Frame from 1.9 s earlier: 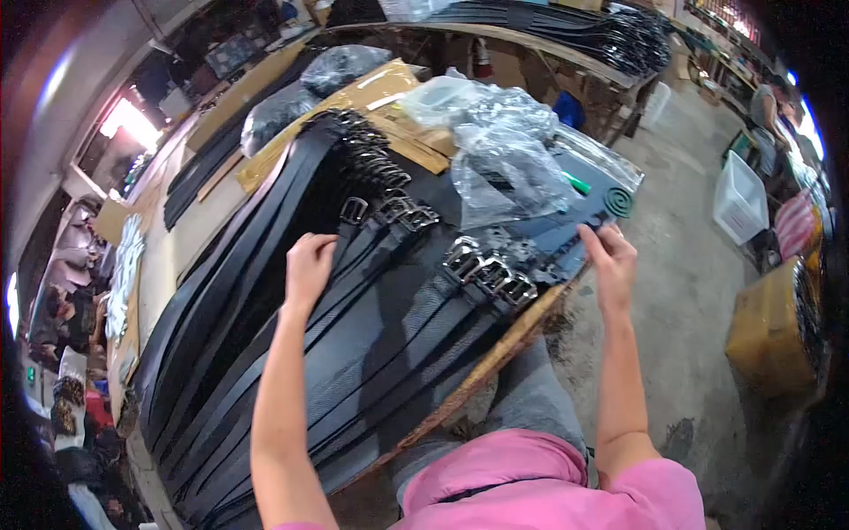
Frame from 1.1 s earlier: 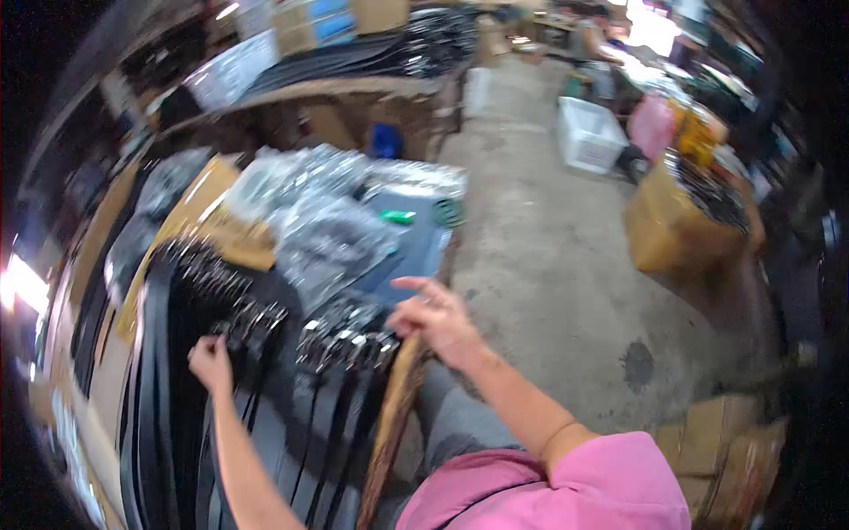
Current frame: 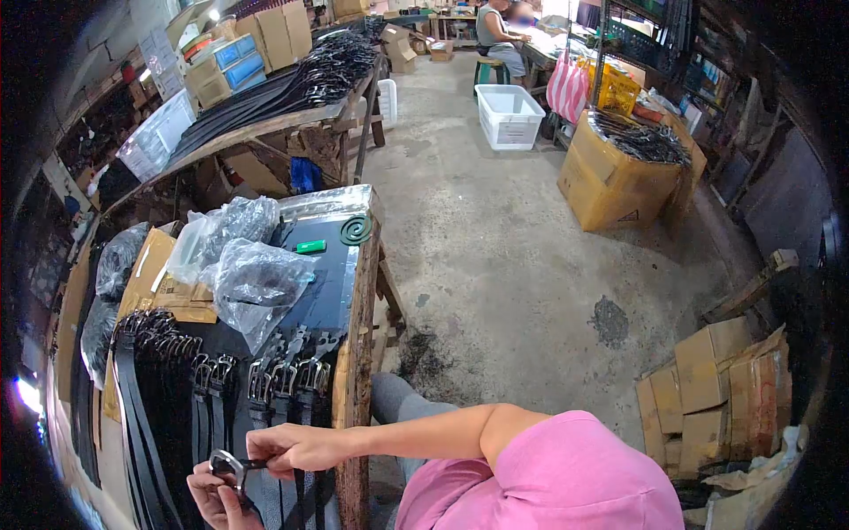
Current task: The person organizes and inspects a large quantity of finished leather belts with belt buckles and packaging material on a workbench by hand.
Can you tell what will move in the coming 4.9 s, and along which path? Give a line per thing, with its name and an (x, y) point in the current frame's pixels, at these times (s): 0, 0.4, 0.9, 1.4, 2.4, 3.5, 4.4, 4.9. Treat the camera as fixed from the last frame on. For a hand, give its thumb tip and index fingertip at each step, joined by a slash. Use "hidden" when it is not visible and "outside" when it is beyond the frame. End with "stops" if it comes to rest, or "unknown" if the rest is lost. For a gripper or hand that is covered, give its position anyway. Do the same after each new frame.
black leather belt with buckle: (239, 493) (241, 467) (229, 440) (224, 444) (270, 496) (282, 501) (214, 528) outside
black plastic hang tag: (247, 465) (237, 468) (249, 484) (259, 496) (306, 503) hidden (264, 469) (183, 362)
left hand: (221, 484)/(220, 482) (231, 480)/(217, 465) (253, 485)/(250, 475) (261, 489)/(260, 481) (308, 512)/(303, 502) (335, 501)/(331, 499) (287, 515)/(250, 489) outside
right hand: (273, 470)/(264, 465) (264, 475)/(238, 454) (282, 486)/(243, 481) (291, 480)/(258, 488) (329, 506)/(329, 495) (344, 501)/(343, 491) (271, 482)/(276, 467) (183, 366)/(202, 365)

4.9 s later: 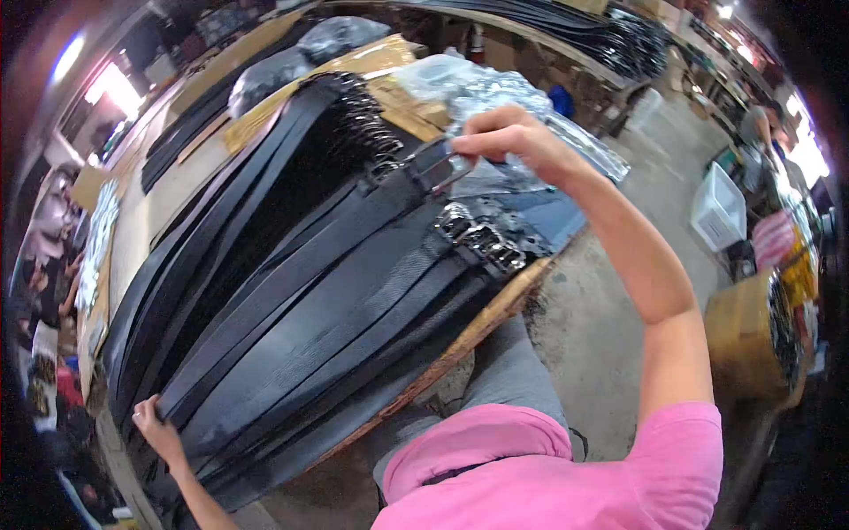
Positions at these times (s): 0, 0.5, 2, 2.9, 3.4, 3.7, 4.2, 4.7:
black leather belt with buckle: (285, 282) (275, 360) (367, 308) (367, 308) (367, 308) hidden hidden hidden
black leather belt with buckle: (272, 325) (272, 325) (272, 325) (257, 286) (238, 292) (219, 305) (227, 309) (229, 312)
black plastic hang tag: (458, 143) (477, 197) hidden hidden hidden hidden hidden hidden
black plastic hang tag: hidden hidden (492, 147) (523, 151) (485, 225) (426, 224) (387, 208) (393, 216)
right hand: (458, 146)/(471, 164) (484, 183)/(494, 194) (499, 148)/(502, 152) (524, 154)/(519, 158) (489, 205)/(488, 202) (431, 228)/(422, 219) (419, 234)/(387, 197) (426, 228)/(390, 202)

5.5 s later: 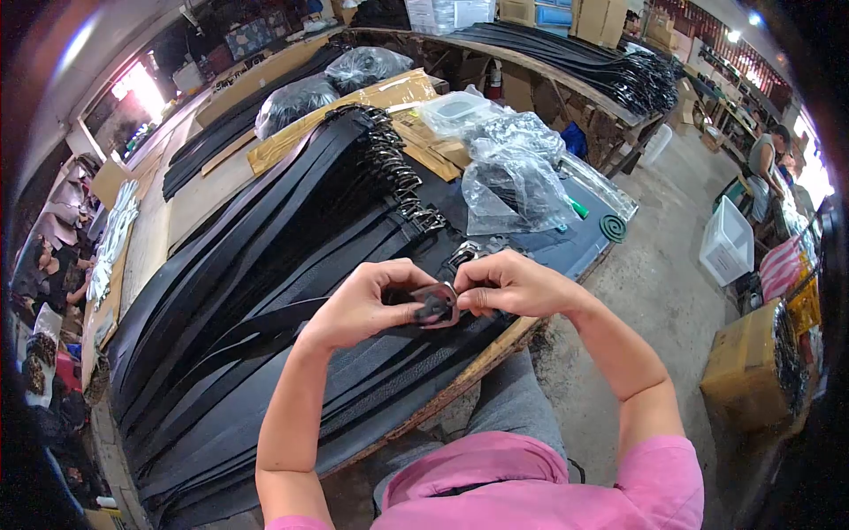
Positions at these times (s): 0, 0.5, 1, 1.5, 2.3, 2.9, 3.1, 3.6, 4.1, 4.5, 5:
black leather belt with buckle: (281, 318) (272, 336) (305, 354) (258, 352) (234, 383) (306, 367) (305, 369) (368, 317) stops
black plastic hang tag: (438, 307) (482, 348) (505, 363) (510, 280) (479, 214) (459, 233) (458, 233) hidden hidden hidden hidden
black plastic hang tag: hidden hidden hidden hidden hidden hidden hidden hidden hidden (505, 195) (476, 188)
left hand: (434, 319)/(443, 291) (470, 373)/(464, 362) (499, 370)/(482, 369) (353, 332)/(362, 306) (68, 436)/(61, 417) (160, 489)/(154, 469) (166, 497)/(156, 474) (206, 322)/(206, 306) (396, 217)/(394, 213) (410, 216)/(401, 213) (392, 192)/(385, 194)
right hand: (464, 303)/(462, 307) (481, 357)/(490, 353) (513, 371)/(512, 376) (522, 274)/(530, 289) (486, 203)/(490, 208) (459, 234)/(463, 235) (459, 235)/(465, 234) (466, 218)/(464, 214) (514, 205)/(511, 202) (516, 201)/(514, 199) (487, 198)/(486, 197)

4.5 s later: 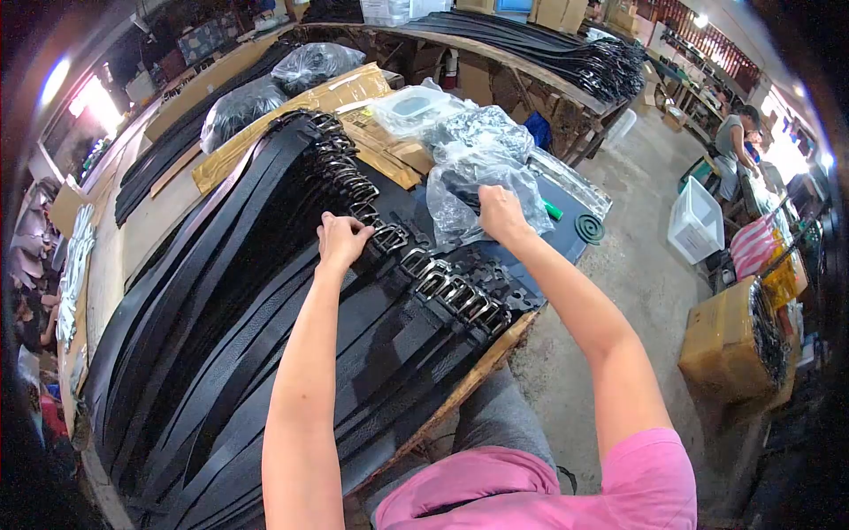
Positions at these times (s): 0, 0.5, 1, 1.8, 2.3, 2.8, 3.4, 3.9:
black leather belt with buckle: (255, 363) (246, 375) (245, 411) (266, 413) (272, 416) (278, 412) (279, 415) (290, 403)
black plastic hang tag: (475, 201) (445, 200) (430, 245) (399, 272) (410, 291) (428, 311) (450, 346) (514, 383)
left hand: (371, 233)/(360, 230) (349, 211)/(341, 214) (368, 248)/(366, 251) (385, 286)/(384, 289) (409, 306)/(407, 300) (421, 321)/(416, 310) (436, 355)/(419, 315) (505, 395)/(485, 401)
right hand: (487, 207)/(484, 206) (457, 211)/(456, 210) (445, 238)/(446, 230) (425, 298)/(404, 252) (441, 312)/(408, 281) (458, 315)/(423, 302) (482, 341)/(488, 351) (500, 382)/(514, 397)

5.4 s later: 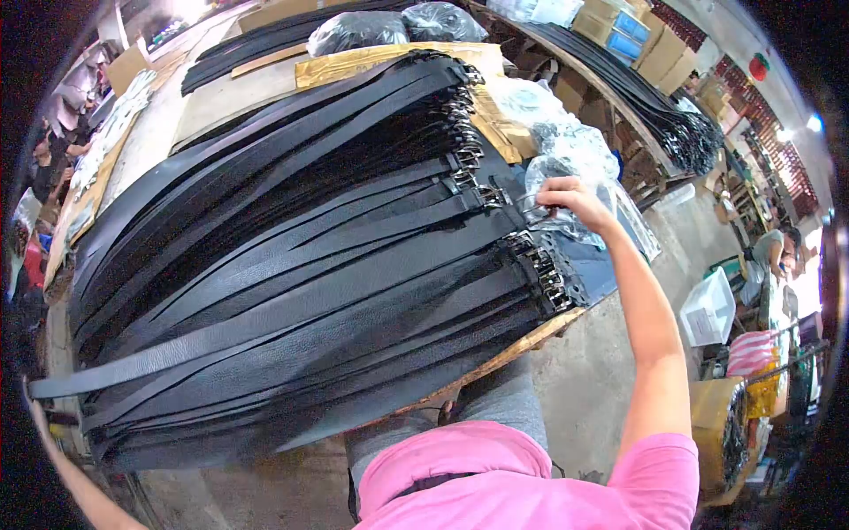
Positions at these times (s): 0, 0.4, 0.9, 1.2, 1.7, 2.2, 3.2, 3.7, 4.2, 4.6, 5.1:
black leather belt with buckle: (285, 307) (298, 307) (304, 294) (304, 294) hidden hidden hidden hidden hidden hidden hidden
black leather belt with buckle: (292, 272) (292, 272) (292, 272) (292, 272) (323, 273) (411, 291) (480, 309) (490, 297) (504, 297) (469, 271) (429, 272)
black plastic hang tag: (537, 203) (514, 215) hidden hidden hidden hidden hidden hidden hidden hidden hidden
black plastic hang tag: hidden hidden (499, 187) (505, 195) (559, 151) (519, 201) (534, 224) (549, 281) (555, 302) (582, 336) (563, 340)
right hand: (541, 197)/(542, 207) (511, 219)/(515, 223) (506, 198)/(515, 191) (511, 195)/(515, 194) (561, 168)/(561, 164) (519, 219)/(507, 198) (560, 247)/(544, 205) (581, 291)/(573, 291) (579, 307)/(576, 304) (573, 328)/(575, 350) (572, 349)/(566, 353)

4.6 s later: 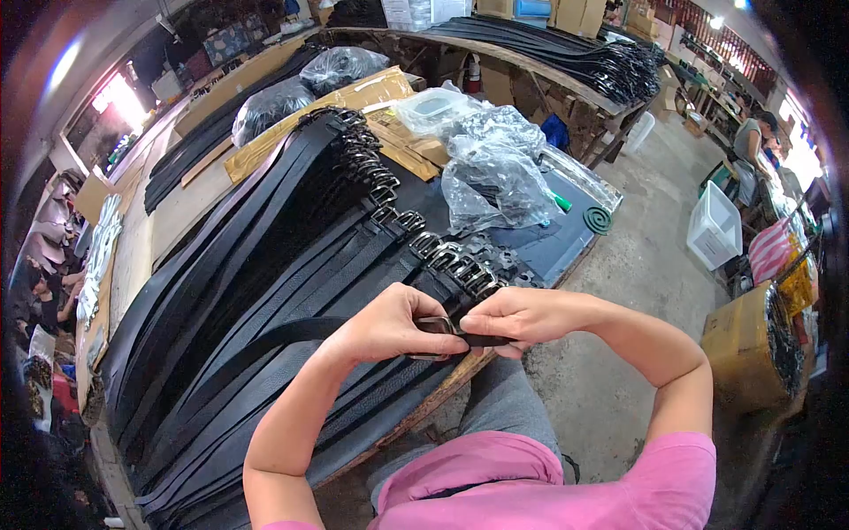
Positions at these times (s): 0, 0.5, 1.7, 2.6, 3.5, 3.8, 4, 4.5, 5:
black leather belt with buckle: (285, 331) (289, 333) (228, 386) (291, 359) (291, 359) (291, 359) (291, 359) hidden hidden
black leather belt with buckle: hidden hidden (265, 327) (265, 327) (265, 327) (266, 320) (263, 320) (251, 345) (265, 350)
black plastic hang tag: (483, 339) (469, 348) (430, 207) hidden hidden hidden hidden hidden hidden
black plastic hang tag: hidden hidden hidden hidden (477, 177) (478, 179) (461, 170) (408, 233) (388, 226)
left hand: (462, 351)/(449, 347) (462, 362)/(450, 354) (87, 483)/(80, 474) (157, 491)/(149, 483) (408, 220)/(400, 218) (404, 218)/(398, 217) (392, 200)/(384, 202) (351, 202)/(354, 204) (393, 238)/(397, 233)
right hand: (461, 337)/(486, 355) (479, 355)/(481, 359) (427, 204)/(437, 208) (493, 191)/(489, 189) (489, 184)/(489, 179) (484, 182)/(489, 183) (470, 179)/(475, 179) (415, 231)/(419, 225) (422, 249)/(393, 218)

